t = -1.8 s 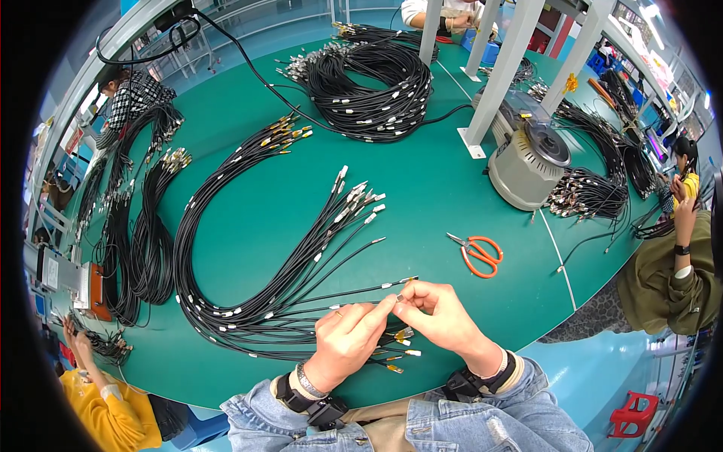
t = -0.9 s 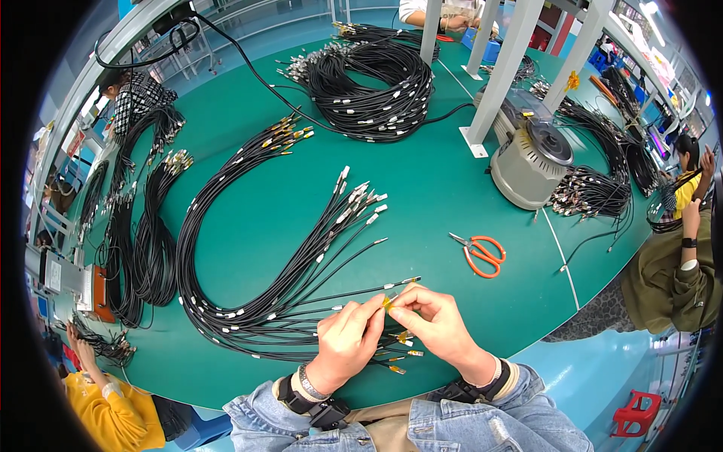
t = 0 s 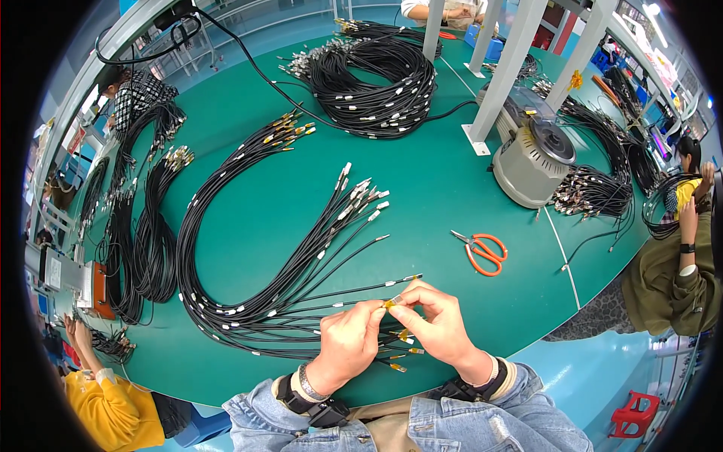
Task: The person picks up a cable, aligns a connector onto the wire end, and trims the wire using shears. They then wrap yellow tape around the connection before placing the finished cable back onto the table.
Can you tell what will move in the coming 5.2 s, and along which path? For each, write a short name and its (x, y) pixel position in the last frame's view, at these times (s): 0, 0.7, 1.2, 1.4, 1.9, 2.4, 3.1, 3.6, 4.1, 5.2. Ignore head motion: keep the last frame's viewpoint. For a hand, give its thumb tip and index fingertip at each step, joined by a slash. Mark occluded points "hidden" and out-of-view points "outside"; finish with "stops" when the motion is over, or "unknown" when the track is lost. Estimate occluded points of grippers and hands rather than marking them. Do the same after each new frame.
black cable with metal connector: (381, 308) (383, 313) (373, 308) (352, 307) (355, 304) (359, 302) (380, 308) (382, 320) (386, 299) (386, 299)
piece of yellow tape: (389, 304) (391, 309) (379, 308) (362, 306) hidden hidden hidden hidden (415, 299) (415, 299)
left hand: (381, 308)/(381, 308) (380, 315)/(384, 322) (372, 311)/(381, 329) (368, 307)/(375, 325) (370, 309)/(368, 321) (371, 309)/(378, 314) (387, 313)/(384, 310) (366, 291)/(360, 279) (355, 259)/(350, 252) (359, 270)/(356, 265)
right hand: (394, 313)/(394, 310) (392, 313)/(393, 307) (392, 305)/(386, 302) (381, 308)/(374, 306) (381, 310)/(375, 308) (385, 303)/(377, 303) (393, 305)/(387, 299) (402, 312)/(401, 311) (473, 235)/(467, 226) (554, 137)/(552, 129)

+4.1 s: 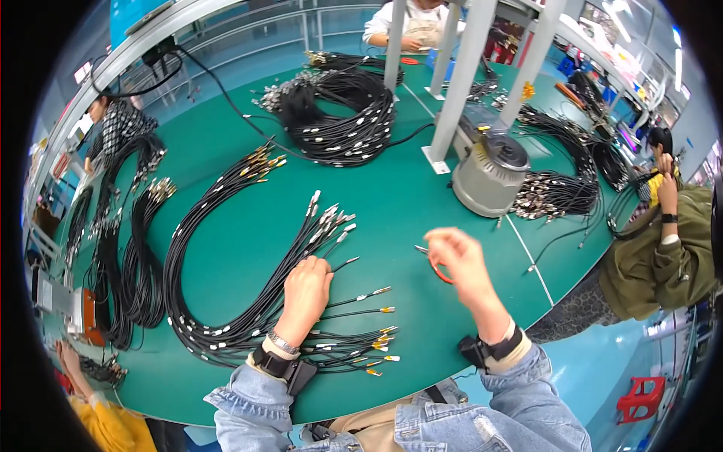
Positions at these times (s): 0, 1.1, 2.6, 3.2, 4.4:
black cable with metal connector: (338, 268) (338, 276) (359, 297) (367, 303) (368, 303)
piece of yellow tape: hidden (508, 141) (370, 305) stops
left hand: (330, 278)/(326, 271) (333, 285)/(330, 281) (356, 301)/(355, 290) (359, 308)/(363, 294) (358, 310)/(364, 299)
right hand: (435, 246)/(429, 239) (507, 148)/(506, 141) (372, 312)/(374, 312) (375, 313)/(381, 312) (375, 308)/(381, 311)

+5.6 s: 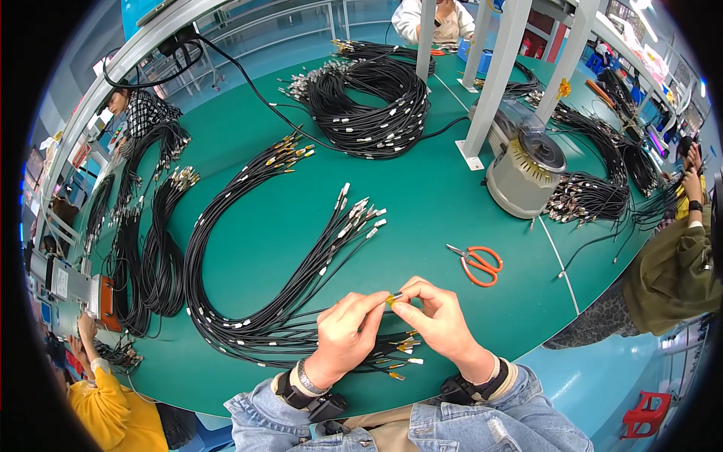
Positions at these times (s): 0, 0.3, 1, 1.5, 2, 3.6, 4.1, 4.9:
black cable with metal connector: (382, 302) (378, 302) (379, 305) (380, 309) (381, 314) (378, 315) (386, 313) (380, 320)
piece of yellow tape: (390, 299) (388, 298) (391, 301) (390, 304) (390, 310) (393, 307) (395, 308) (406, 308)
left hand: (380, 303)/(384, 295) (380, 303)/(377, 298) (381, 306)/(376, 305) (379, 306)/(379, 312) (380, 309)/(383, 320) (389, 317)/(392, 309) (387, 309)/(395, 324) (334, 283)/(329, 281)

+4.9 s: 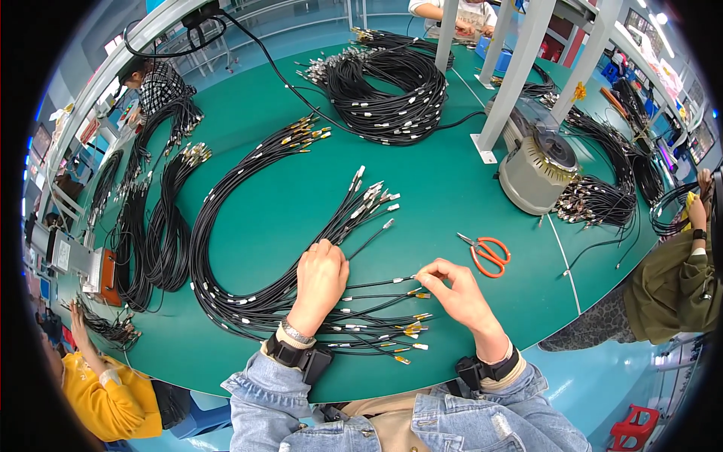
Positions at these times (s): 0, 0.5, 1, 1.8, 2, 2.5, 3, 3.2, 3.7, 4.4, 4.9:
black cable with metal connector: hidden hidden (356, 277) (350, 294) (354, 296) (357, 287) (353, 278) (353, 278) (355, 280) (347, 276) (337, 288)
black cable with metal connector: (368, 242) (376, 254) (389, 268) stops
piece of yellow tape: hidden hidden hidden hidden hidden hidden hidden hidden hidden (392, 273) (363, 288)
left hand: (342, 264)/(338, 262) (338, 262)/(332, 249) (349, 287)/(341, 284) (332, 308)/(328, 301) (341, 305)/(338, 299) (356, 293)/(356, 290) (352, 283)/(351, 282) (352, 283)/(350, 282) (355, 285)/(354, 282) (353, 282)/(350, 274) (350, 287)/(348, 282)
right hand: (422, 278)/(420, 279) (421, 280)/(418, 280) (412, 282)/(409, 279) (380, 289)/(376, 284) (380, 287)/(375, 284) (411, 269)/(403, 262) (589, 156)/(586, 155) (579, 149)/(575, 149) (574, 154)/(571, 152) (398, 283)/(393, 271) (366, 303)/(359, 288)

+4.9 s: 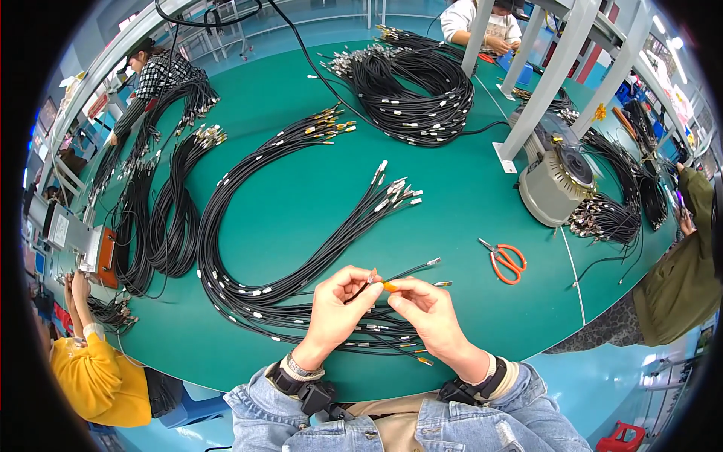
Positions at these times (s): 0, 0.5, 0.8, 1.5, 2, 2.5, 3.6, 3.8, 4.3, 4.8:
black cable with metal connector: (364, 286) (367, 290) (374, 290) (385, 287) (386, 288) (386, 288) (391, 286) (389, 287) (375, 296) (375, 292)

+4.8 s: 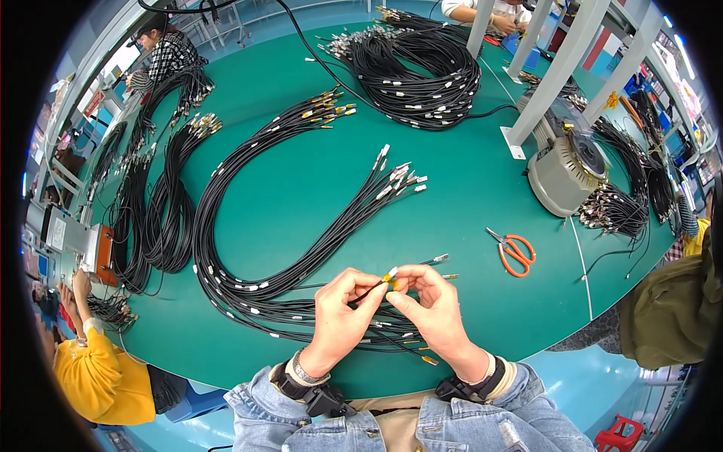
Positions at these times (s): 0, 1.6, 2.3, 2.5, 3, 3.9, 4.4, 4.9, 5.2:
black cable with metal connector: (376, 286) (382, 290) (383, 290) (383, 292) (383, 294) (418, 298) (418, 298) hidden hidden
black cable with metal connector: (425, 262) (425, 262) (425, 262) (425, 262) (425, 262) (429, 278) (427, 263) (437, 301) (440, 290)
piece of yellow tape: (387, 278) (389, 285) (391, 287) (392, 289) (392, 292) (442, 290) (442, 290) hidden hidden
left hand: (382, 287)/(377, 284) (379, 291)/(383, 298) (378, 292)/(385, 303) (388, 295)/(389, 297) (389, 297)/(387, 294) (395, 298)/(394, 292) (391, 276)/(386, 273) (411, 299)/(407, 293) (410, 298)/(405, 296)
right hand: (392, 293)/(392, 278) (393, 288)/(391, 284) (403, 284)/(392, 276) (403, 287)/(393, 279) (403, 287)/(391, 283) (489, 258)/(480, 257) (496, 257)/(487, 259) (608, 192)/(604, 188) (608, 161)/(605, 161)

